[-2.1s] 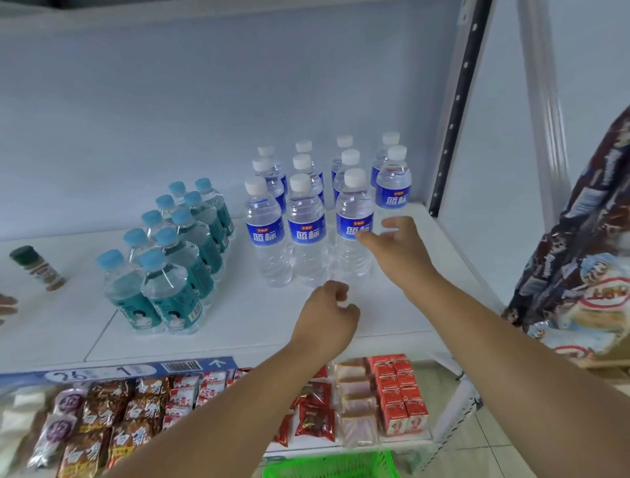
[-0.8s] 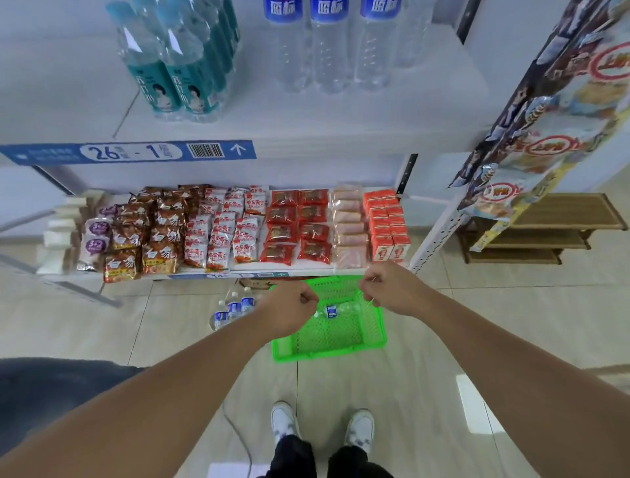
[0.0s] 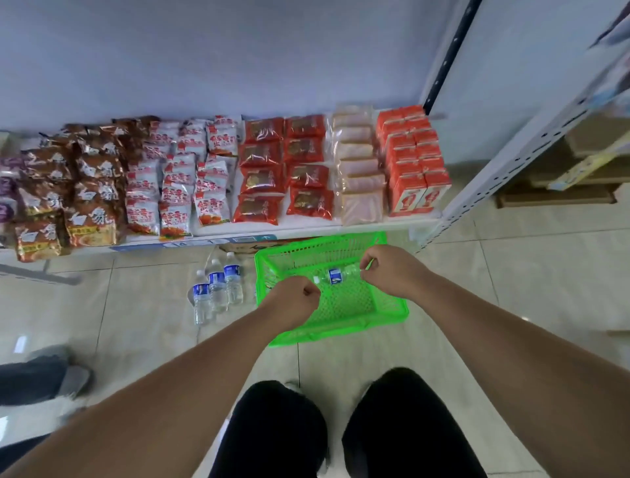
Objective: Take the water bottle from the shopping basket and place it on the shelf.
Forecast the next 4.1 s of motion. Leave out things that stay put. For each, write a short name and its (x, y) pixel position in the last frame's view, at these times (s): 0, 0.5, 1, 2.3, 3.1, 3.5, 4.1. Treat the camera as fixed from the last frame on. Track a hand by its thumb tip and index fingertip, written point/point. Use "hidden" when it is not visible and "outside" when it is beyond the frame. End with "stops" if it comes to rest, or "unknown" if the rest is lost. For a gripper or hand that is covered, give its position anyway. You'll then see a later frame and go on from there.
clear water bottle with blue label: (342, 275) (342, 275) (342, 275) (319, 273) (314, 233) (288, 95) hidden
left hand: (317, 293)/(322, 297) (315, 300)/(316, 306) (324, 298)/(322, 303) (317, 292)/(307, 278) (331, 276)/(320, 246) (335, 238)/(311, 154) unknown
right hand: (361, 272)/(361, 270) (342, 294)/(342, 286) (338, 289)/(338, 275) (315, 271)/(311, 260) (302, 211)/(300, 198) unknown

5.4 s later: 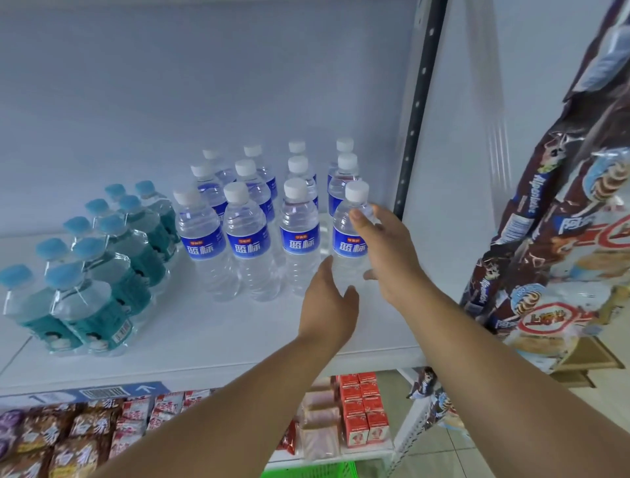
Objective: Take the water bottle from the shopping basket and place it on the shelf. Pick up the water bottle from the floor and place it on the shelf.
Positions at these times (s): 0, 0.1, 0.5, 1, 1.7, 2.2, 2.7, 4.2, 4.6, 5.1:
left hand: (353, 285)/(336, 253) (350, 286)/(334, 250) (353, 286)/(332, 248) (346, 296)/(331, 264) (242, 402)/(260, 392) outside outside outside outside outside
right hand: (353, 211)/(355, 209) (351, 206)/(353, 204) (353, 202)/(357, 201) (350, 211)/(355, 224) (270, 360)/(264, 364) outside outside outside outside outside

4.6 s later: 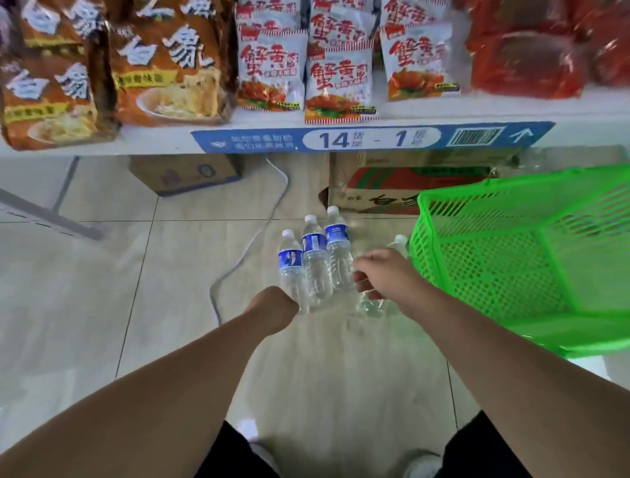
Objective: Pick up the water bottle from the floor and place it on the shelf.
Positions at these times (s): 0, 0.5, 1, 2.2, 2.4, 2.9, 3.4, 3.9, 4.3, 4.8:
clear water bottle with blue label: (292, 270) (293, 270) (290, 267) (344, 243) (365, 228) hidden hidden hidden hidden hidden
left hand: (289, 306)/(287, 315) (303, 302)/(294, 299) (306, 294)/(291, 298) (367, 281)/(357, 266) (396, 284)/(383, 250) unknown
right hand: (355, 266)/(352, 272) (352, 278)/(352, 284) (342, 276)/(345, 282) (333, 205)/(330, 209) (362, 173)/(350, 180) unknown

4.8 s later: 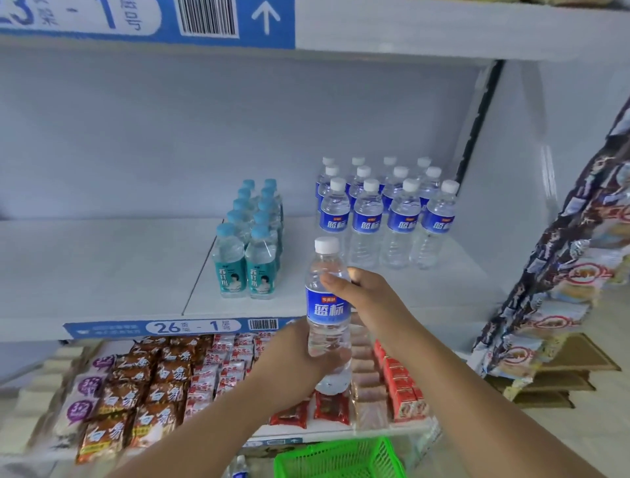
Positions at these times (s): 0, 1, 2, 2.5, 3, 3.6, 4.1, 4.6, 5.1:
clear water bottle with blue label: (329, 315) (341, 250) (339, 248) (343, 243) stops
left hand: (346, 351)/(336, 337) (354, 277)/(349, 253) (348, 285)/(319, 264) (313, 320)/(310, 315) (211, 402)/(210, 398) (195, 439)/(196, 434) outside outside outside
right hand: (324, 276)/(324, 285) (339, 228)/(339, 222) (349, 230)/(358, 231) (323, 284)/(326, 290) (237, 371)/(241, 374) (215, 412)/(220, 417) (258, 472)/(260, 477) outside outside

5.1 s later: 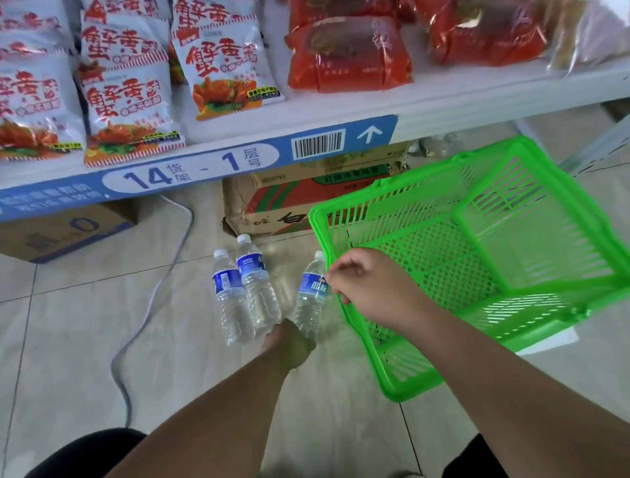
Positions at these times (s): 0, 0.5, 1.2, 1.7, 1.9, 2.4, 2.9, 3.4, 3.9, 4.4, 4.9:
clear water bottle with blue label: (310, 298) (316, 297) (302, 294) (344, 268) (365, 242) hidden hidden hidden hidden hidden hidden
left hand: (314, 336)/(293, 335) (329, 331)/(317, 335) (304, 361)/(293, 340) (344, 297)/(327, 273) (346, 280)/(334, 257) unknown
right hand: (325, 271)/(327, 278) (335, 269)/(337, 277) (304, 220)/(315, 254) (317, 223)/(329, 227) (331, 196)/(341, 206) unknown

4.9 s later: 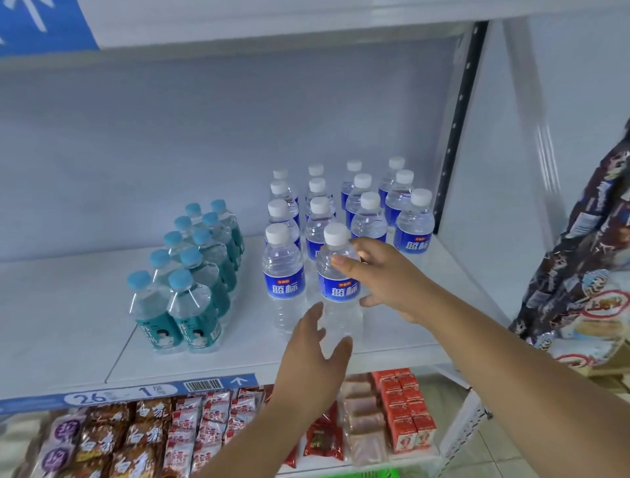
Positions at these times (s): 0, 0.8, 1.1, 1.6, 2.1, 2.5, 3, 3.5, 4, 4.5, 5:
clear water bottle with blue label: (340, 289) (331, 280) (329, 279) (331, 282) (331, 282) (331, 282) (331, 282) hidden hidden hidden hidden
left hand: (347, 334)/(320, 298) (347, 340)/(318, 300) (334, 343)/(322, 315) (294, 383)/(298, 374) (201, 465)/(206, 465) outside outside outside outside outside outside
right hand: (332, 254)/(338, 248) (326, 246)/(333, 249) (336, 257)/(351, 251) (328, 315)/(328, 321) (238, 410)/(234, 422) outside outside outside outside outside outside

